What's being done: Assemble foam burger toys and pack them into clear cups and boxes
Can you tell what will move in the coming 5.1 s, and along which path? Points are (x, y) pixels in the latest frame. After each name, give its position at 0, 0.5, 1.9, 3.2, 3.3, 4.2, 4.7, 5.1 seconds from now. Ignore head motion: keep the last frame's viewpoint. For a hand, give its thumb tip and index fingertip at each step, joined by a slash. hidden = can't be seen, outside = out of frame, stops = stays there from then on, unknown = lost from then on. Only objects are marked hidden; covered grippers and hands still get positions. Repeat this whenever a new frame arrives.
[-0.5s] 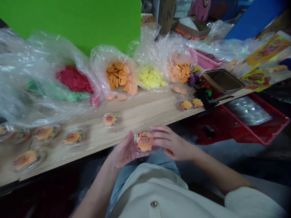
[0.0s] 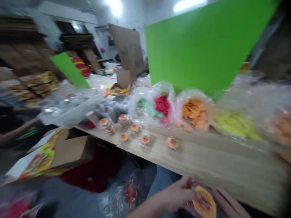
foam burger in clear clamshell case: (203, 202) outside outside (200, 198) (202, 199) (203, 209) outside outside
left hand: (203, 204)/(201, 185) (183, 213)/(186, 214) outside (205, 204)/(192, 185) (207, 204)/(195, 184) (189, 202)/(186, 202) outside outside
right hand: (210, 199)/(208, 194) outside outside (211, 191)/(210, 202) (213, 190)/(211, 202) (221, 210)/outside outside outside

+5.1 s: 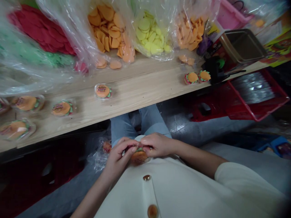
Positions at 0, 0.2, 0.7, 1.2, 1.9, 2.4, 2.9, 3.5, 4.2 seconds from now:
foam burger in clear clamshell case: (139, 156) (140, 157) (134, 142) (143, 110) (161, 85) (162, 81) (159, 80) (152, 78) (117, 87)
left hand: (135, 149)/(139, 146) (136, 151)/(141, 148) (127, 134)/(129, 135) (131, 110)/(131, 104) (146, 92)/(147, 91) (154, 83)/(150, 83) unknown
right hand: (148, 151)/(150, 152) (146, 153)/(149, 154) (143, 137)/(146, 142) (151, 104)/(150, 111) (163, 98)/(161, 103) (232, 66)/(231, 69) (226, 79)/(223, 81) (156, 95)/(160, 80) (135, 101)/(133, 104)

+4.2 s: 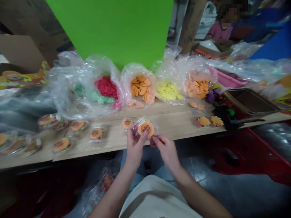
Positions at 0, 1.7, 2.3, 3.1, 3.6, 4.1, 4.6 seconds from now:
foam burger in clear clamshell case: (145, 129) hidden hidden (53, 143) stops
foam burger in clear clamshell case: (204, 122) (204, 122) (182, 121) (161, 123) stops
left hand: (144, 131)/(138, 124) (185, 127)/(185, 128) (177, 121)/(176, 120) (156, 122)/(155, 122) (161, 121)/(157, 122) (162, 118)/(158, 121) (163, 124)/(159, 121)

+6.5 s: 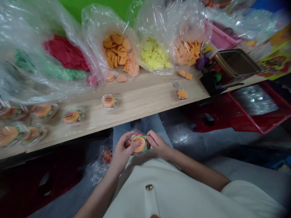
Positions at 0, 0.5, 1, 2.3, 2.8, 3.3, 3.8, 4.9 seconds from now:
foam burger in clear clamshell case: (139, 144) (142, 146) (143, 157) (136, 163) (140, 167) (141, 147) (141, 156) (145, 156)
left hand: (139, 142)/(135, 134) (143, 148)/(138, 141) (139, 147)/(141, 146) (126, 160)/(126, 157) (136, 157)/(137, 157) (131, 146)/(132, 143) (133, 149)/(134, 148) (138, 147)/(139, 144)
right hand: (147, 138)/(148, 142) (146, 138)/(148, 142) (148, 149)/(150, 151) (146, 158)/(147, 161) (139, 160)/(145, 161) (147, 139)/(151, 145) (146, 146)/(149, 149) (140, 142)/(148, 145)

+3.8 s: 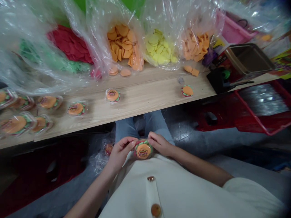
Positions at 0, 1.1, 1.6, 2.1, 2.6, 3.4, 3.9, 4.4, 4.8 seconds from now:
foam burger in clear clamshell case: (143, 150) (148, 151) (148, 150) (147, 149) (146, 154) (145, 146) (142, 119) (139, 115) (147, 154)
left hand: (136, 143)/(137, 142) (141, 142)/(142, 139) (140, 147)/(140, 145) (138, 148)/(138, 148) (139, 152)/(143, 148) (137, 145)/(137, 144) (132, 116)/(130, 116) (130, 118)/(129, 118) (142, 149)/(142, 147)
right hand: (149, 141)/(151, 144) (143, 136)/(151, 140) (152, 140)/(155, 144) (153, 132)/(155, 139) (152, 146)/(154, 149) (150, 134)/(152, 140) (146, 103)/(147, 111) (147, 107)/(146, 112) (146, 143)/(151, 145)

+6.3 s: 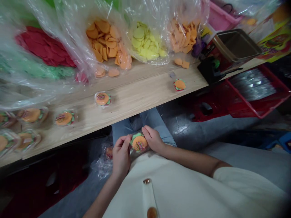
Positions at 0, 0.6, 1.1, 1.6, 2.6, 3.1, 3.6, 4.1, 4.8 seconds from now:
foam burger in clear clamshell case: (139, 142) (137, 121) (140, 120) (139, 125) (138, 144) (138, 144) (139, 150) (133, 125) (144, 144)
left hand: (130, 138)/(130, 139) (133, 131)/(131, 131) (134, 131)/(132, 132) (128, 122)/(128, 120) (140, 146)/(134, 135) (141, 150)/(134, 136) (133, 142)/(133, 142) (123, 120)/(123, 121) unknown
right hand: (142, 129)/(145, 136) (144, 108)/(143, 115) (149, 106)/(147, 114) (146, 110)/(145, 118) (146, 137)/(147, 139) (149, 142)/(149, 142) (147, 145)/(148, 145) (142, 133)/(142, 136) (149, 137)/(152, 140)

